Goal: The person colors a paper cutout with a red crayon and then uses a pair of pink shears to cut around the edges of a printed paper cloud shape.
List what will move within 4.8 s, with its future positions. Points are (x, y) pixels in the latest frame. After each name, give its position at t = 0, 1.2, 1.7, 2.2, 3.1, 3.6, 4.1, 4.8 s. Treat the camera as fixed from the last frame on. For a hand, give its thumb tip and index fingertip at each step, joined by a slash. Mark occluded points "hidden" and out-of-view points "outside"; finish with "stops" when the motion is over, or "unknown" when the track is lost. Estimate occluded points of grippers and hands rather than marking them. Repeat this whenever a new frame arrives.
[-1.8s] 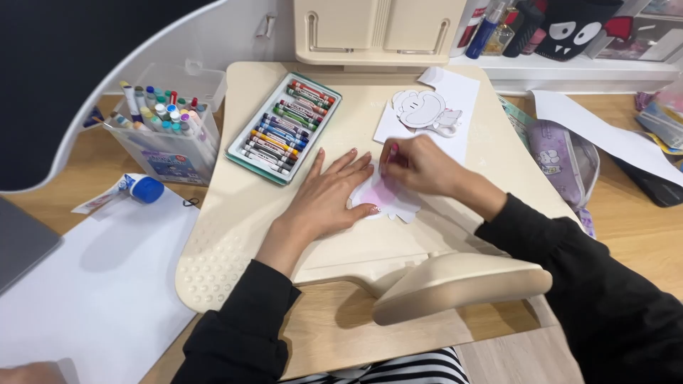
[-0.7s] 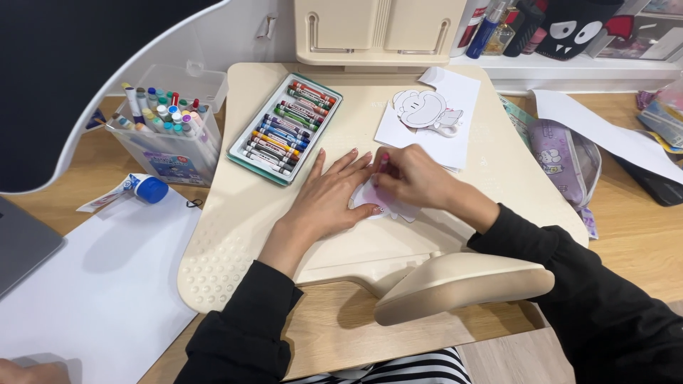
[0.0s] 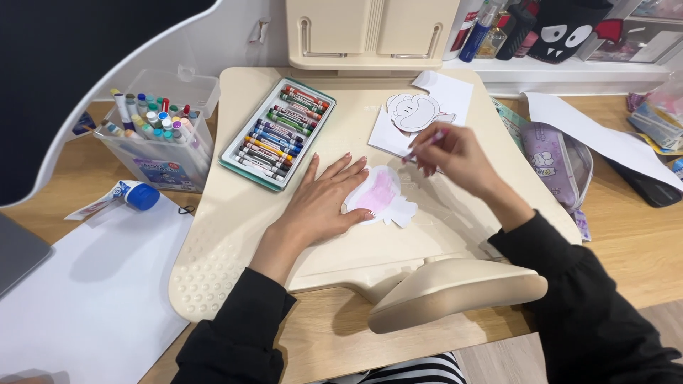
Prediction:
pink crayon: (423, 147) (407, 171) (408, 177) (408, 173) (408, 183) (402, 192) (402, 192) (394, 200)
left hand: (373, 215)/(367, 175) (380, 224)/(369, 175) (380, 223)/(368, 175) (379, 223)/(369, 175) (379, 227)/(367, 175) (382, 233)/(368, 175) (360, 208)/(366, 174) (365, 208)/(364, 172)
right hand: (414, 150)/(411, 147) (402, 181)/(397, 176) (403, 184)/(399, 184) (403, 180)/(399, 179) (406, 187)/(400, 183) (401, 199)/(395, 193) (400, 197)/(394, 194) (388, 207)/(383, 200)

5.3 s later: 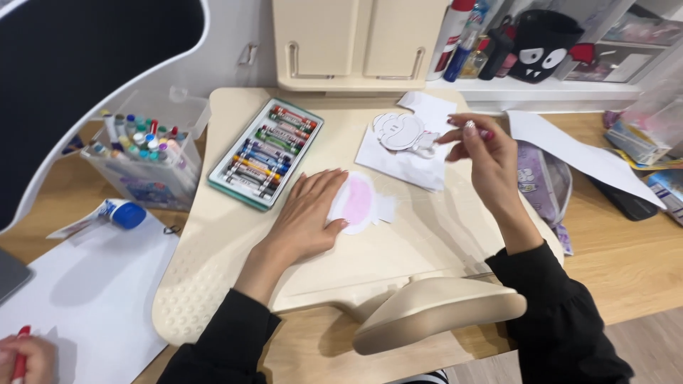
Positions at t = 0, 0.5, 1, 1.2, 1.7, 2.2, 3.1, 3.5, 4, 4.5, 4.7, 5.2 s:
pink crayon: (476, 131) (458, 115) (427, 121) (408, 113) (346, 101) (334, 124) stops
outlined cloud character paper cutout: (402, 133) (399, 132) (350, 175) (332, 172) (340, 181) (338, 189) (331, 169) (330, 161) (339, 164) (343, 175) (339, 173) (303, 159)
pink and white scissors: hidden hidden (449, 122) (449, 122) (449, 122) (449, 122) (425, 136) (437, 132) (439, 124) (415, 132) (416, 134) (391, 180)
left hand: (345, 226)/(346, 176) (331, 189)/(336, 166) (337, 165)/(332, 159) (323, 162)/(315, 157) (328, 167)/(322, 158) (330, 177)/(319, 170) (331, 169)/(314, 164) (325, 160)/(313, 156) (335, 162)/(327, 165) (357, 175)/(351, 163) (355, 172)/(354, 160) (313, 158)/(312, 136)
right hand: (467, 125)/(449, 118) (427, 140)/(446, 110) (395, 164)/(400, 122) (382, 128)/(377, 109) (337, 133)/(332, 116) (381, 149)/(379, 125) (421, 163)/(430, 147) (447, 157)/(443, 140) (390, 163)/(379, 169) (371, 175)/(362, 171) (377, 181)/(375, 179) (383, 225)/(393, 218)

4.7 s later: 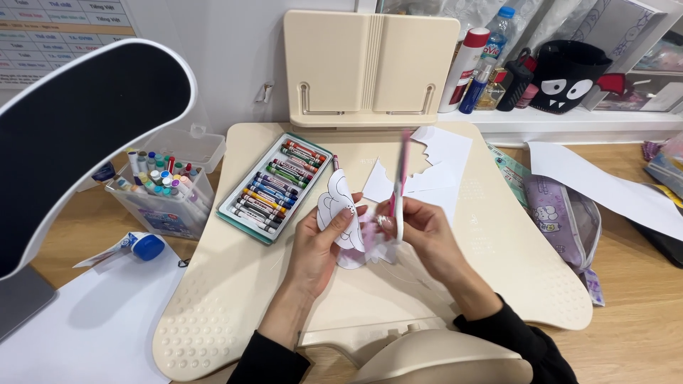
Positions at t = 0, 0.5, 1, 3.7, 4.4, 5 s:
outlined cloud character paper cutout: (340, 210) (305, 195) (320, 187) (326, 204) (323, 200) (336, 204)
pink and white scissors: (399, 192) (379, 232) (380, 227) (404, 225) (369, 229) (371, 219)
left hand: (355, 212)/(356, 198) (313, 197)/(314, 174) (313, 198)/(310, 177) (300, 189)/(293, 193) (291, 184)/(287, 191) (284, 184)/(288, 180)
right hand: (377, 222)/(377, 219) (383, 267)/(395, 260) (385, 264)/(396, 254) (413, 256)/(422, 255) (381, 263)/(393, 253) (377, 258)/(388, 248)

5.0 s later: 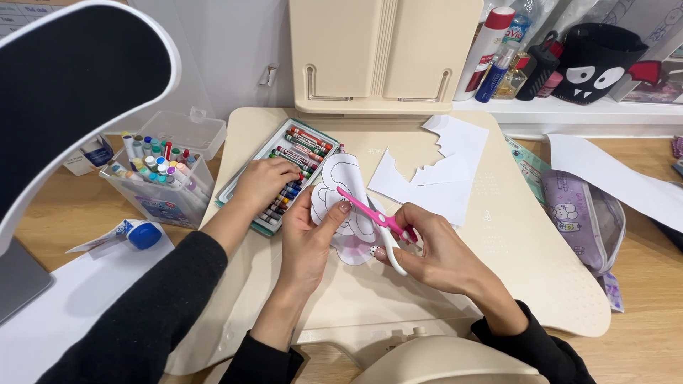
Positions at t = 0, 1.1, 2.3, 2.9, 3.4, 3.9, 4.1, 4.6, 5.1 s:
outlined cloud character paper cutout: (341, 195) (322, 184) (307, 195) (317, 197) (331, 196) (330, 204) (329, 203) (341, 206) (351, 211)
pink and white scissors: (380, 221) (402, 224) (364, 236) (367, 229) (371, 221) (368, 224) (366, 224) (373, 221) (381, 220)
left hand: (288, 173)/(292, 169) (323, 195)/(311, 190) (317, 192)/(309, 190) (214, 204)/(247, 191) stops
right hand: (384, 258)/(396, 246) (420, 250)/(405, 270) (377, 247)/(369, 290) (381, 245)/(368, 278) (379, 245)/(374, 270) (374, 249)/(375, 272) (372, 250)/(376, 271) (384, 247)/(383, 266) (395, 247)/(390, 263)

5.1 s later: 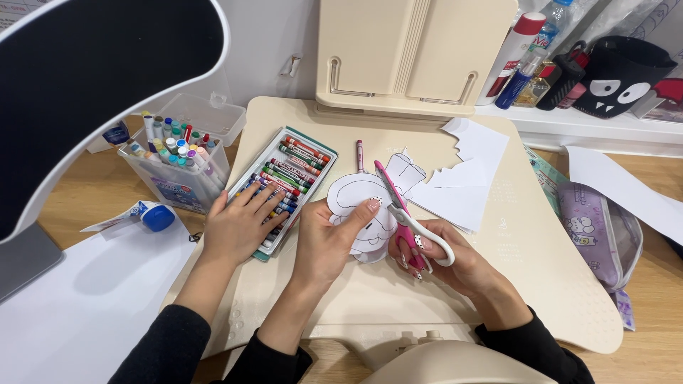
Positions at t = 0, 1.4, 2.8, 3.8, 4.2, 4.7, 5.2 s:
outlined cloud character paper cutout: (365, 207) (370, 216) (372, 224) (373, 227) (371, 230) (370, 232) (375, 227)
pink and white scissors: (403, 217) (404, 221) (407, 225) (408, 228) (409, 229) (407, 231) (412, 224)
left hand: (226, 190)/(262, 180) (376, 210)/(380, 209) (379, 221)/(382, 219) (318, 174)/(321, 174) (317, 180)/(322, 175) (317, 167)/(319, 171) (384, 225)/(386, 221)
right hand: (418, 244)/(409, 260) (422, 248)/(417, 267) (422, 251)/(419, 269) (423, 253)/(419, 270) (425, 255)/(424, 271) (423, 259)/(425, 273) (430, 252)/(429, 268)

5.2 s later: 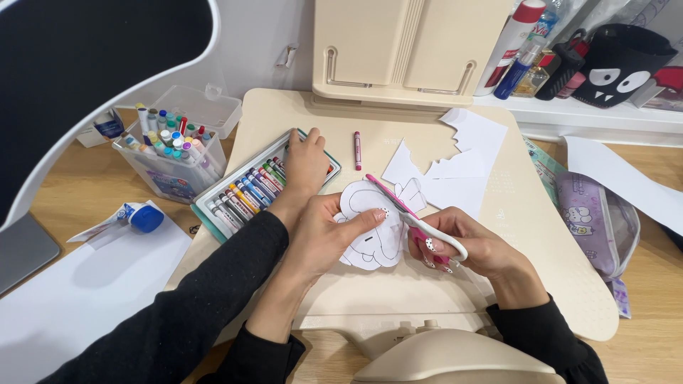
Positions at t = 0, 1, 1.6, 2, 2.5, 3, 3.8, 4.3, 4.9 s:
outlined cloud character paper cutout: (372, 222) (427, 128) (393, 125) (394, 122) (387, 122) (385, 136) (383, 138) stops
pink and white scissors: (409, 219) (451, 144) (428, 135) (427, 134) (426, 136) (422, 144) stops
left hand: (382, 220)/(383, 216) (449, 108)/(429, 140) (407, 106)/(401, 120) (408, 105)/(398, 104) (407, 115)/(388, 117) (403, 133)/(388, 131) (405, 133)/(391, 128) (404, 133)/(390, 130) (399, 136)/(386, 127)
right hand: (427, 246)/(427, 262) (462, 181)/(441, 194) (442, 162)/(421, 179) (433, 154)/(417, 171) (437, 152)/(411, 171) (441, 140)/(398, 178) (430, 145)/(403, 181) (426, 148)/(407, 183) (426, 152)/(412, 186)

